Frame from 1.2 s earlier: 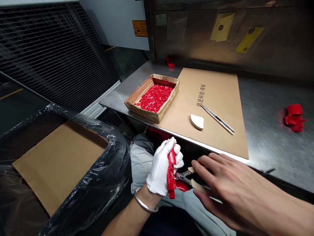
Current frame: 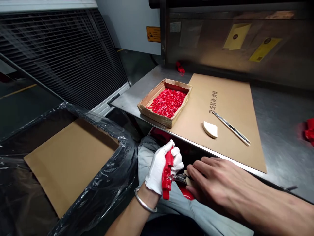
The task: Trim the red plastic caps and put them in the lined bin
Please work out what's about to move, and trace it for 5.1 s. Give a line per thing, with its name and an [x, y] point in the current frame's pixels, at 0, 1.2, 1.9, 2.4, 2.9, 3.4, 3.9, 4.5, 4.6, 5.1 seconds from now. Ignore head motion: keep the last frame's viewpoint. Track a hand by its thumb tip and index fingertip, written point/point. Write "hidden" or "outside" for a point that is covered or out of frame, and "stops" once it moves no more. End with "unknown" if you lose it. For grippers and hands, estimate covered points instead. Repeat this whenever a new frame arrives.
red plastic cap: [167, 174] [138, 160] [151, 87] [201, 124] [201, 121] stops
red plastic cap: [310, 131] [310, 131] [310, 131] outside [267, 130] [271, 131] [264, 138] [209, 165] [200, 165] [206, 171]
cream-handled cutting pliers: [186, 178] [145, 156] [226, 91] outside [287, 122] [279, 127] [298, 145] [263, 178] [251, 187] [240, 187]
left hand: [173, 141]/[172, 148] [146, 130]/[140, 142] [176, 73]/[168, 81] [202, 102]/[201, 105] [244, 124]/[240, 121] [255, 160]/[256, 162] [250, 154]/[241, 144] [209, 135]/[213, 142] [201, 136]/[208, 136] [212, 141]/[213, 137]
right hand: [187, 182]/[196, 184] [156, 158]/[160, 157] [218, 98]/[228, 99] [311, 123]/outside [274, 122]/[278, 124] [269, 134]/[274, 130] [276, 151]/[276, 147] [248, 189]/[243, 168] [252, 201]/[242, 172] [235, 202]/[227, 172]

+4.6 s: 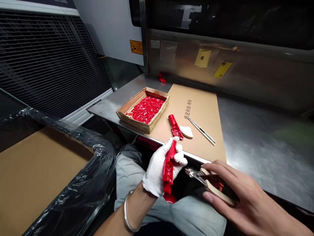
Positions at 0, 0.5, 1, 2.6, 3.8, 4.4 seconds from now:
red plastic cap: [169, 167] [175, 170] [178, 173] [168, 157] [137, 106] [132, 115]
cream-handled cutting pliers: [205, 180] [192, 182] [191, 183] hidden [207, 124] [211, 128]
left hand: [172, 140]/[177, 140] [177, 143]/[180, 140] [184, 146]/[186, 147] [167, 138]/[169, 142] [139, 95]/[147, 94] [129, 99]/[138, 98]
right hand: [209, 193]/[202, 169] [194, 196]/[189, 171] [200, 186]/[195, 178] unknown

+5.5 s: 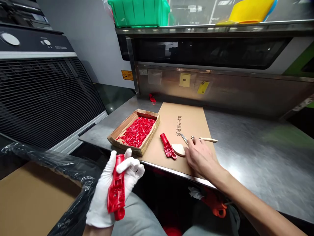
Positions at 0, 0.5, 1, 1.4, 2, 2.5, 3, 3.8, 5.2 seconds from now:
red plastic cap: [117, 187] [135, 197] [141, 202] [142, 199] [145, 198] [151, 195] [153, 197] [156, 195] [154, 223]
slim metal utility knife: [188, 144] [193, 149] [192, 149] [192, 149] [194, 150] [177, 192] [171, 194] [223, 197] outside
left hand: [118, 156]/[127, 151] [132, 161]/[142, 162] [134, 165]/[146, 168] [132, 165]/[145, 166] [141, 176]/[150, 171] [162, 201]/[159, 183] [163, 204]/[160, 185] [163, 198]/[159, 186] [163, 235]/[163, 212]
right hand: [186, 151]/[188, 151] [195, 152]/[195, 148] [172, 148]/[175, 145] [192, 148]/[194, 148] [199, 151]/[198, 151] [186, 197]/[179, 194] [178, 198]/[170, 187] [218, 212]/[214, 200] outside

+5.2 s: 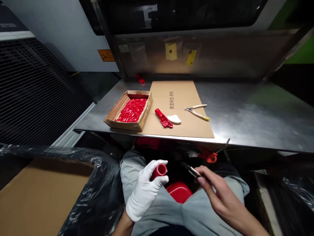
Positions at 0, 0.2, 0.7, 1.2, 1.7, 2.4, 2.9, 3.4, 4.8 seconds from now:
red plastic cap: [159, 172] [161, 175] [162, 174] [162, 172] [163, 171] [162, 170] [162, 169] [164, 168] [165, 170]
slim metal utility knife: [196, 174] [189, 173] [182, 173] [182, 173] [189, 171] [182, 169] [183, 168] [177, 172] [181, 163]
left hand: [167, 176]/[165, 164] [171, 181]/[169, 170] [169, 179]/[169, 170] [172, 177]/[167, 164] [176, 180]/[168, 163] [173, 176]/[166, 162] [172, 172]/[165, 162] [170, 169]/[166, 161] [167, 172]/[170, 166]
right hand: [199, 178]/[192, 173] [197, 179]/[189, 168] [189, 179]/[181, 167] [186, 179]/[180, 169] [186, 178]/[182, 166] [187, 172]/[183, 160] [187, 173]/[183, 162] [181, 177]/[175, 168] [185, 165]/[183, 163]

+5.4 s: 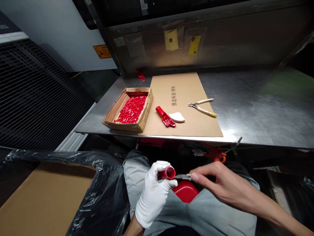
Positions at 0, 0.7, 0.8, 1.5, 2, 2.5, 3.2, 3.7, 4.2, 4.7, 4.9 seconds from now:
red plastic cap: [165, 117] [165, 117] [165, 117] [165, 117] [180, 105] [185, 148] [179, 177] [179, 178] [179, 175] [176, 173] [176, 173]
red plastic cap: [167, 174] [172, 171] [172, 171] [161, 145] [159, 109] [157, 120] stops
slim metal utility knife: [189, 177] [193, 155] [189, 159] [177, 107] [190, 89] [208, 147] [197, 166] [196, 169] [196, 169] [195, 170] [198, 169]
left hand: [176, 178]/[169, 171] [174, 173]/[174, 166] [174, 174]/[174, 167] [161, 148]/[163, 146] [162, 111]/[158, 108] [194, 145]/[189, 138] [187, 180]/[184, 164] [185, 181]/[189, 177] [185, 178]/[186, 169] [185, 176]/[180, 165] [187, 179]/[178, 166]
right hand: [192, 173]/[197, 184] [182, 157]/[185, 167] [178, 164]/[181, 170] [172, 123]/[173, 127] [173, 100]/[175, 101] [183, 158]/[184, 146] [205, 170]/[194, 160] [203, 172]/[195, 162] [203, 172]/[195, 163] [201, 174]/[194, 166] [200, 172]/[202, 176]

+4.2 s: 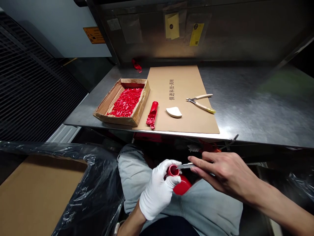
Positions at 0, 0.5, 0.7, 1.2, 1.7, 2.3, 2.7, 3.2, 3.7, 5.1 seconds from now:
red plastic cap: [173, 171] [170, 169] [169, 169] [175, 171] [168, 166] [166, 165] [164, 164] [162, 162] [162, 163] [141, 180]
slim metal utility knife: [190, 166] [189, 167] [192, 166] [190, 163] [192, 161] [190, 162] [189, 163] [184, 166] [191, 159] [180, 104]
left hand: [179, 174]/[180, 166] [178, 173]/[175, 161] [180, 175]/[173, 162] [178, 174]/[179, 166] [170, 168]/[169, 161] [169, 167]/[166, 160] [169, 164]/[164, 159] [163, 162]/[160, 161] [163, 162]/[160, 162] [140, 151]/[147, 150]
right hand: [197, 169]/[189, 160] [195, 171]/[188, 163] [194, 169]/[196, 173] [186, 167]/[190, 174] [194, 165]/[193, 157] [192, 165]/[194, 160] [190, 167]/[192, 161] [186, 169]/[189, 172] [175, 166]/[177, 169] [177, 112]/[177, 105]

